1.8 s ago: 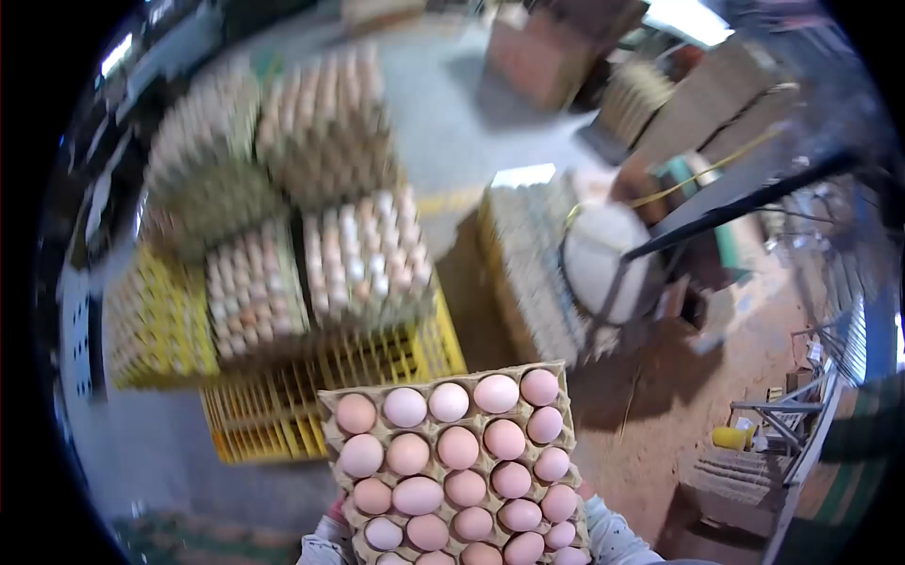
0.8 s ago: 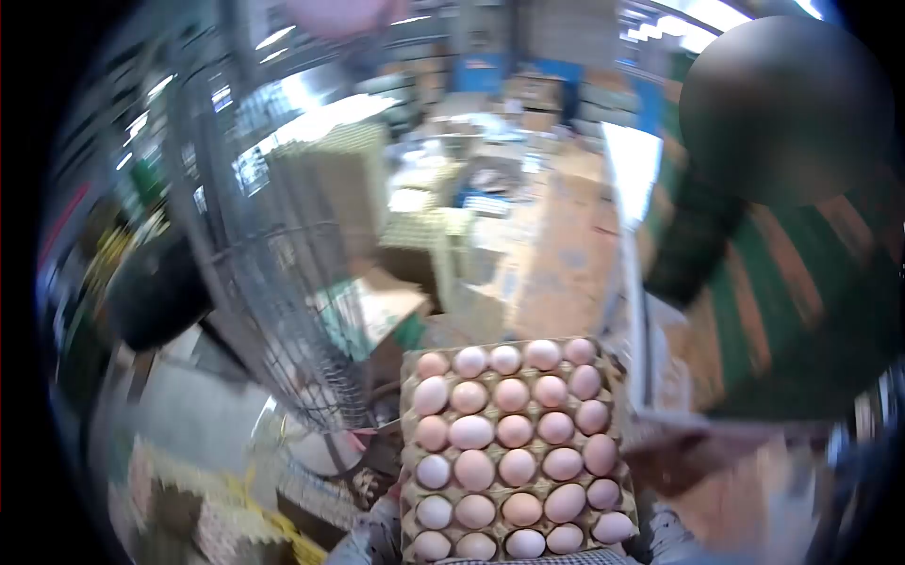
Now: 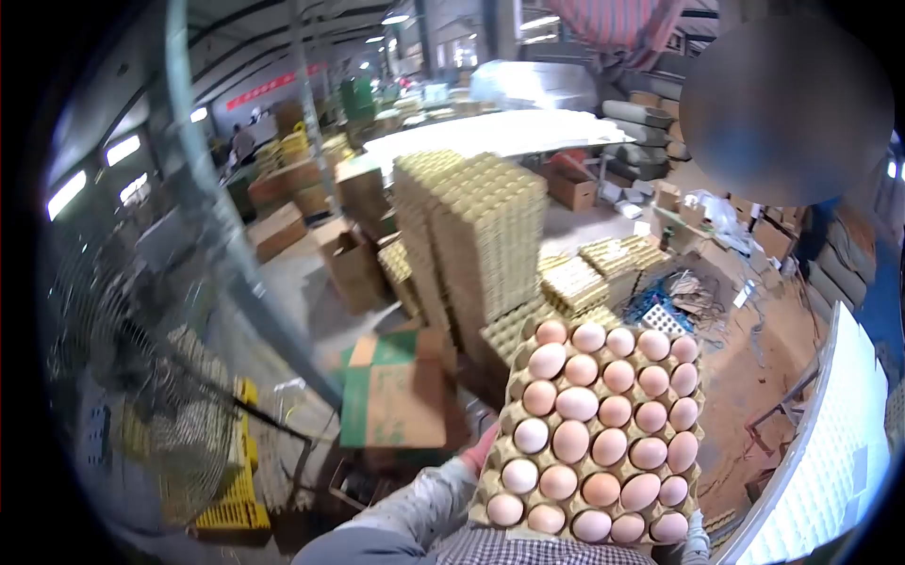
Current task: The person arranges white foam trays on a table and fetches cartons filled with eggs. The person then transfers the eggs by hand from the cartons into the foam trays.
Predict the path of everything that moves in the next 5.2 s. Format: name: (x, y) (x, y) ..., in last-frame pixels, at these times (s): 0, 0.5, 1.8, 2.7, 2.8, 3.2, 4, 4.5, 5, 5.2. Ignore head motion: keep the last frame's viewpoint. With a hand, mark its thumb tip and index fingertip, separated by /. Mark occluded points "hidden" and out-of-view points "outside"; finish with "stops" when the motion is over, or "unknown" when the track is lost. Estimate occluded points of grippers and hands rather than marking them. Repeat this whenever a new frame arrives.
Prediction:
cardboard egg carton: (601, 431) (725, 328) (862, 397) (868, 334) (863, 337) (855, 347) stops
pale egg: (591, 525) (591, 525) (591, 525) (591, 525) (591, 525) (591, 525) (845, 327) (852, 312) (855, 335) (855, 335)
left hand: (525, 424)/(538, 423) (697, 303)/(701, 310) (863, 352)/(865, 360) (873, 303)/(875, 316) (866, 313)/(867, 325) (850, 309)/(857, 314) (849, 313)/(855, 319) (861, 299)/(859, 307) (859, 324)/(863, 327) (860, 324)/(864, 326)
right hand: (673, 450)/(676, 435) (769, 367)/(768, 363) (855, 401)/(857, 420) (867, 335)/(874, 349) (864, 333)/(870, 347) (850, 320)/(857, 327) (855, 321)/(861, 327) (861, 320)/(864, 330) (856, 332)/(861, 336) (857, 333)/(862, 338)

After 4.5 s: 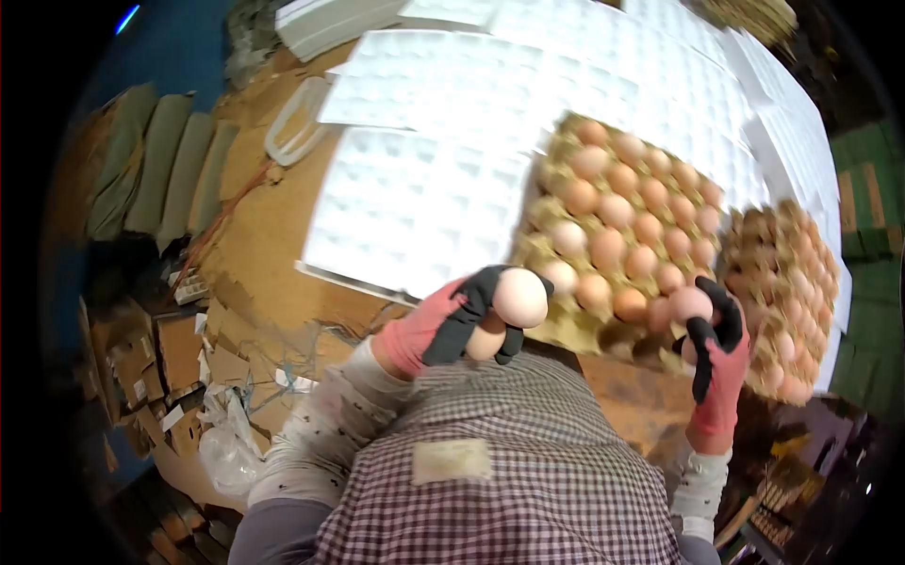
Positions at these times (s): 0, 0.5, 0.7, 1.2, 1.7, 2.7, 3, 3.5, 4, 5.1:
large brown egg: (593, 292) (593, 292) (593, 292) (593, 292) (593, 292) (620, 330) (580, 317) (556, 279) stops
pale egg: (520, 298) (418, 154) (423, 159) stops
left hand: (496, 290)/(534, 286) (391, 149)/(387, 119) (375, 137)/(375, 112) (384, 148)/(381, 118) (549, 304)/(571, 257) (613, 356)/(644, 302) (572, 342)/(594, 287) (571, 264)/(586, 218) (589, 241)/(619, 207) (352, 86)/(345, 71)
right hand: (685, 323)/(698, 286) (477, 185)/(480, 148) (481, 181)/(491, 145) (644, 175)/(662, 137) (690, 347)/(702, 309) (611, 375)/(633, 305) (641, 353)/(673, 294) (744, 310)/(735, 282) (754, 297)/(709, 271) (455, 94)/(470, 75)

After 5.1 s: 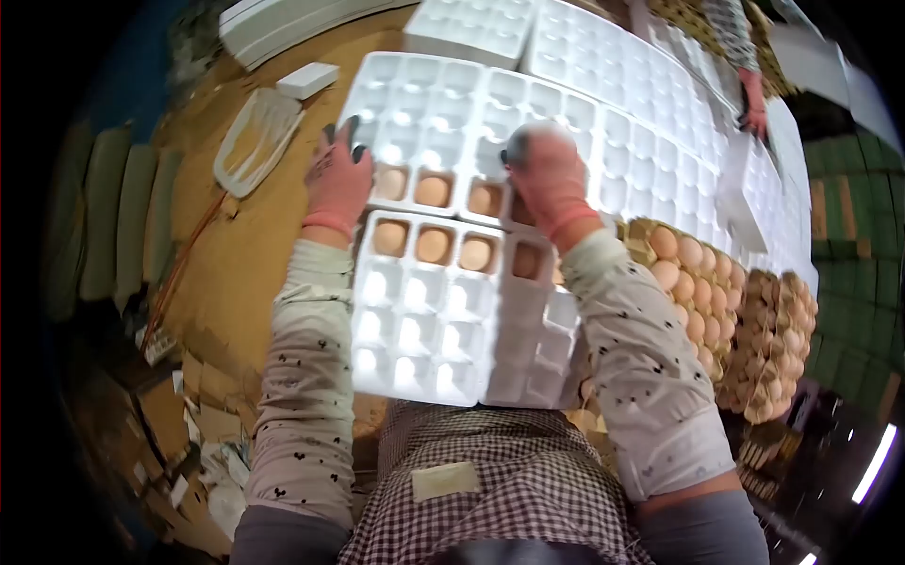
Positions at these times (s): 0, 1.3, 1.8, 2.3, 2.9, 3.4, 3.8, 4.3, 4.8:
left hand: (364, 147)/(347, 120) (695, 345)/(716, 321) (650, 291)/(640, 243) (382, 136)/(364, 109) (614, 260)/(633, 208) (707, 302)/(723, 270) (715, 319)/(730, 292) (562, 172)/(538, 133) (380, 83)/(359, 62)
right hand: (506, 166)/(522, 140) (739, 383)/(750, 353) (744, 344)/(761, 319) (509, 166)/(497, 126) (721, 306)/(728, 270) (725, 353)/(739, 320) (754, 343)/(769, 317) (748, 312)/(766, 286) (462, 104)/(468, 71)

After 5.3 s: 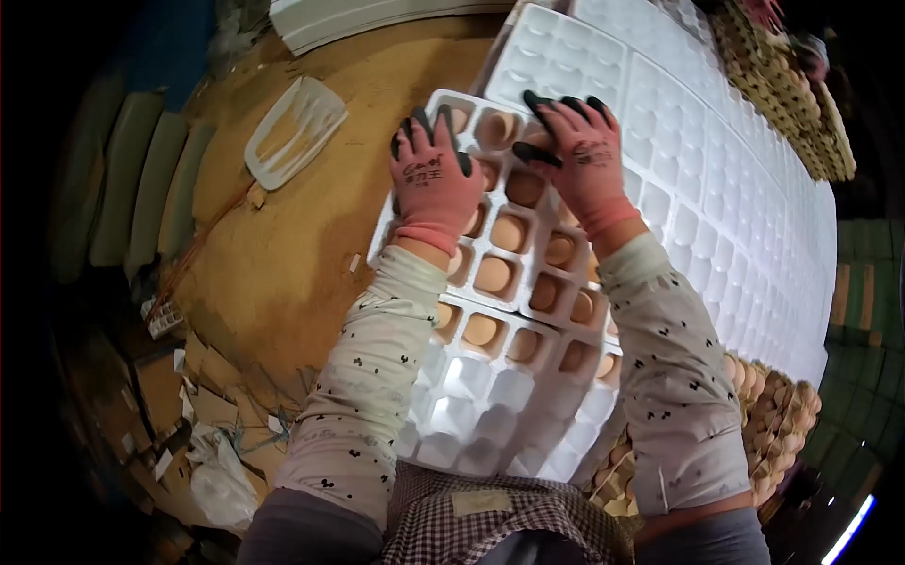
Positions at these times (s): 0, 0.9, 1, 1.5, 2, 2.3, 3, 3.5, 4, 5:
cardboard egg carton: (622, 459) (622, 459) (622, 459) (622, 459) (622, 459) (622, 459) (770, 285) (768, 260) stops
left hand: (466, 156)/(437, 113) (741, 388)/(756, 357) (718, 394)/(743, 363) (622, 180)/(605, 143) (635, 184)/(640, 164) (653, 204)/(663, 173) (441, 410)/(388, 392) (610, 513)/(628, 485) (634, 502)/(660, 484) (467, 378)/(458, 342)
right hand: (541, 153)/(545, 102) (780, 409)/(786, 384) (757, 402)/(769, 374) (750, 390)/(765, 363) (644, 237)/(666, 218) (761, 339)/(769, 310) (790, 386)/(782, 373) (683, 499)/(705, 481) (698, 500)/(703, 489) (630, 497)/(653, 470)

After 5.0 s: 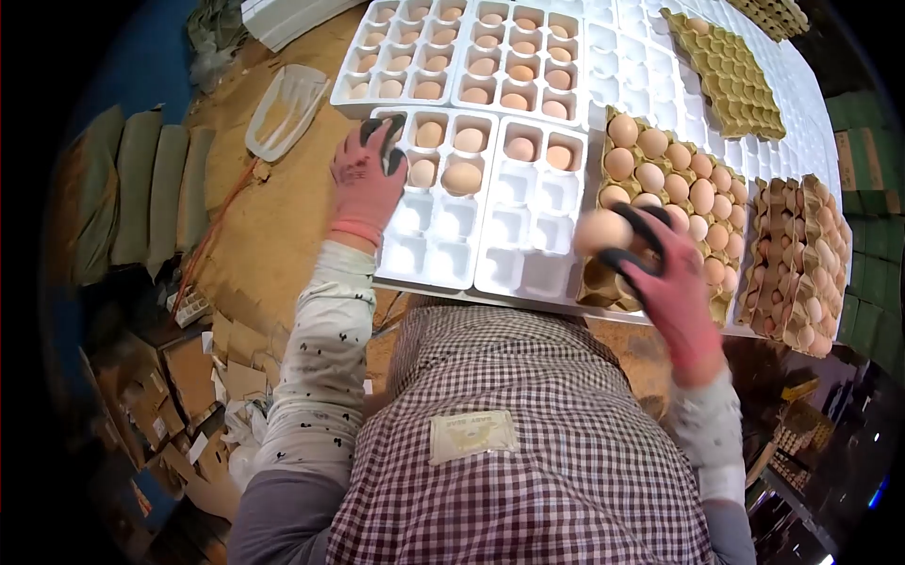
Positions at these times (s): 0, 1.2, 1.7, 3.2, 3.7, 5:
left hand: (407, 158)/(391, 123) (623, 265)/(644, 224) (737, 291)/(725, 203) (492, 37)/(478, 9) (384, 235)/(384, 191) (670, 223)/(677, 186)
right hand: (616, 258)/(626, 207) (731, 306)/(745, 274) (730, 292)/(742, 262) (546, 85)/(599, 43) (483, 242)/(493, 200) (744, 269)/(753, 239)

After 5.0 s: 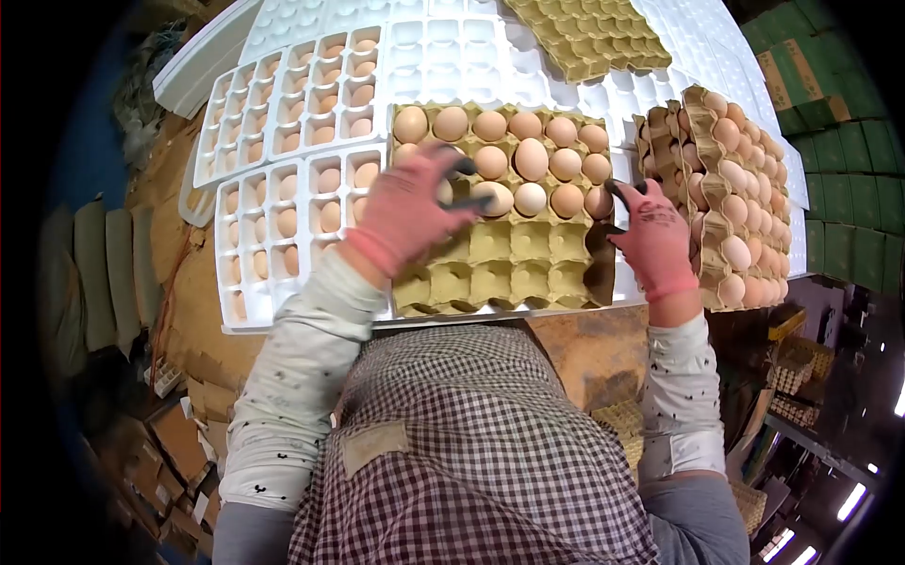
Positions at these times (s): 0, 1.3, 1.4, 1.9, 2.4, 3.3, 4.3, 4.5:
left hand: (461, 206)/(459, 162) (289, 296)/(256, 267) (291, 297)/(256, 269) (402, 182)/(405, 140) (454, 170)/(462, 127) (424, 48)/(417, 34) (444, 149)/(453, 98) (463, 123)/(468, 72)
right hand: (613, 227)/(616, 187) (315, 179)/(310, 145) (362, 106)/(353, 73) (535, 219)/(526, 178) (606, 181)/(616, 149) (469, 59)/(481, 44) (540, 182)/(539, 136) (619, 139)/(617, 118)

